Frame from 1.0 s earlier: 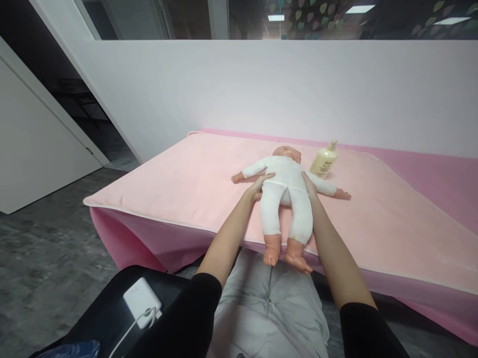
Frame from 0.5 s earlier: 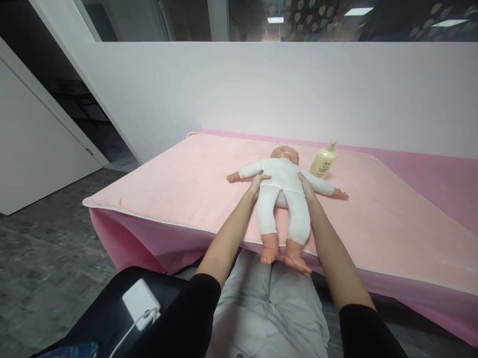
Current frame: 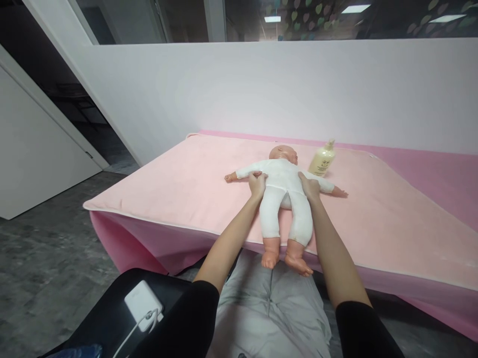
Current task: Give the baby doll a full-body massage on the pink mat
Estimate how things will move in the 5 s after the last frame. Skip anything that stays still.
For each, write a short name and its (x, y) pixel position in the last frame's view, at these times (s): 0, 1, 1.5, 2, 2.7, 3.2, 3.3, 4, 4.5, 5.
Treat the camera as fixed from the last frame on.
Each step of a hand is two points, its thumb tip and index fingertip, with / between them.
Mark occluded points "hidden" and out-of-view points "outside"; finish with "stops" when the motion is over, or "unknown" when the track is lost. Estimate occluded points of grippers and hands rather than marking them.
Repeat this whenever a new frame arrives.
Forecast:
baby doll in white suit: (284, 186) (287, 188) (286, 192) (279, 195) stops
left hand: (264, 176)/(260, 172) (269, 178)/(275, 177) (289, 151)/(280, 143) (271, 143)/(273, 148) (278, 149)/(281, 143) (279, 147)/(281, 144) (280, 147)/(281, 144) (277, 147)/(281, 144) stops

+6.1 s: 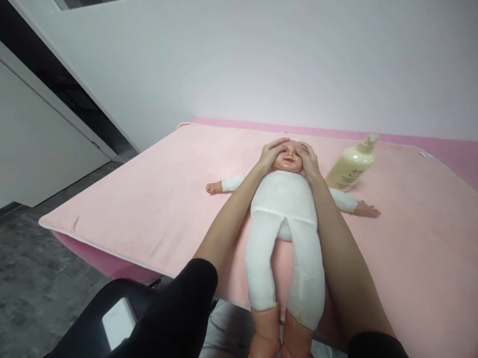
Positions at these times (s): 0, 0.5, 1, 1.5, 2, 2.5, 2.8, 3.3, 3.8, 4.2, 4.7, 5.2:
left hand: (286, 146)/(290, 141) (286, 146)/(291, 141) (278, 146)/(280, 142) (292, 166)/(282, 141) (287, 159)/(281, 140) (285, 154)/(280, 141) (290, 164)/(280, 140) (276, 146)/(277, 141) (291, 163)/(277, 140) (291, 164)/(278, 140) (288, 159)/(282, 139) (290, 162)/(282, 140)
right hand: (296, 146)/(297, 143) (297, 146)/(298, 143) (304, 149)/(303, 143) (288, 166)/(306, 145) (296, 159)/(302, 145) (309, 151)/(302, 151) (289, 165)/(303, 147) (292, 162)/(301, 149) (306, 154)/(300, 150) (289, 164)/(302, 147) (295, 160)/(302, 147) (289, 163)/(303, 148)

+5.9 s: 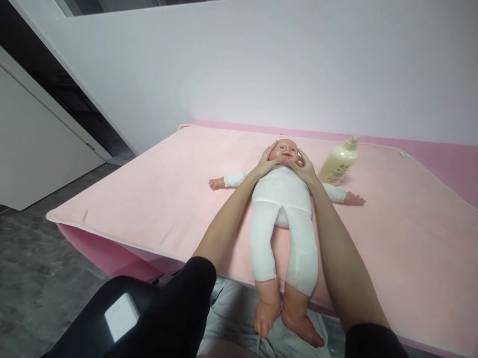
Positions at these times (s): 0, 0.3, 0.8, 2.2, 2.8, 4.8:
right hand: (288, 158)/(297, 148) (293, 156)/(295, 149) (286, 162)/(299, 147) (298, 155)/(294, 154) (306, 178)/(298, 173) unknown

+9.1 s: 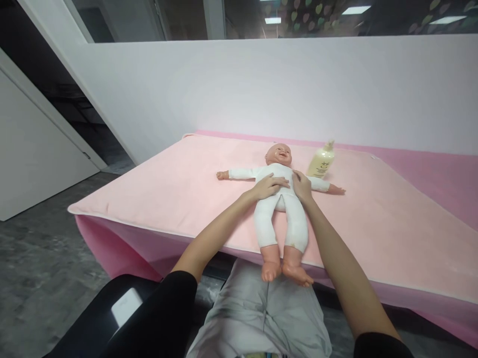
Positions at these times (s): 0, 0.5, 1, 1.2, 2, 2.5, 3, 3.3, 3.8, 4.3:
left hand: (279, 186)/(289, 188) (263, 171)/(263, 164) (259, 176)/(268, 170) (268, 180)/(279, 178) (270, 174)/(273, 168) (270, 175)/(273, 169) (281, 185)/(289, 183) (271, 175)/(274, 167) (256, 173)/(253, 170) (234, 168)/(234, 172)
right hand: (294, 175)/(291, 171) (268, 185)/(263, 182) (277, 176)/(278, 169) (286, 175)/(283, 168) (276, 187)/(270, 186) (276, 176)/(278, 168) (293, 175)/(290, 171) (279, 184)/(271, 182) (297, 177)/(301, 177) (317, 179)/(321, 182)

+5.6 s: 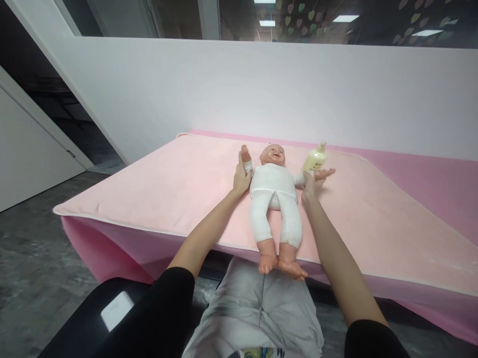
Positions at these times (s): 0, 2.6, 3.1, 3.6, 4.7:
left hand: (252, 171)/(239, 153) (222, 162)/(225, 162) (229, 161)/(227, 160) (256, 175)/(261, 161) (260, 174)/(265, 164)
right hand: (304, 172)/(315, 164) (320, 179)/(327, 176) (321, 176)/(322, 171) (284, 177)/(285, 166) (283, 171)/(289, 171)

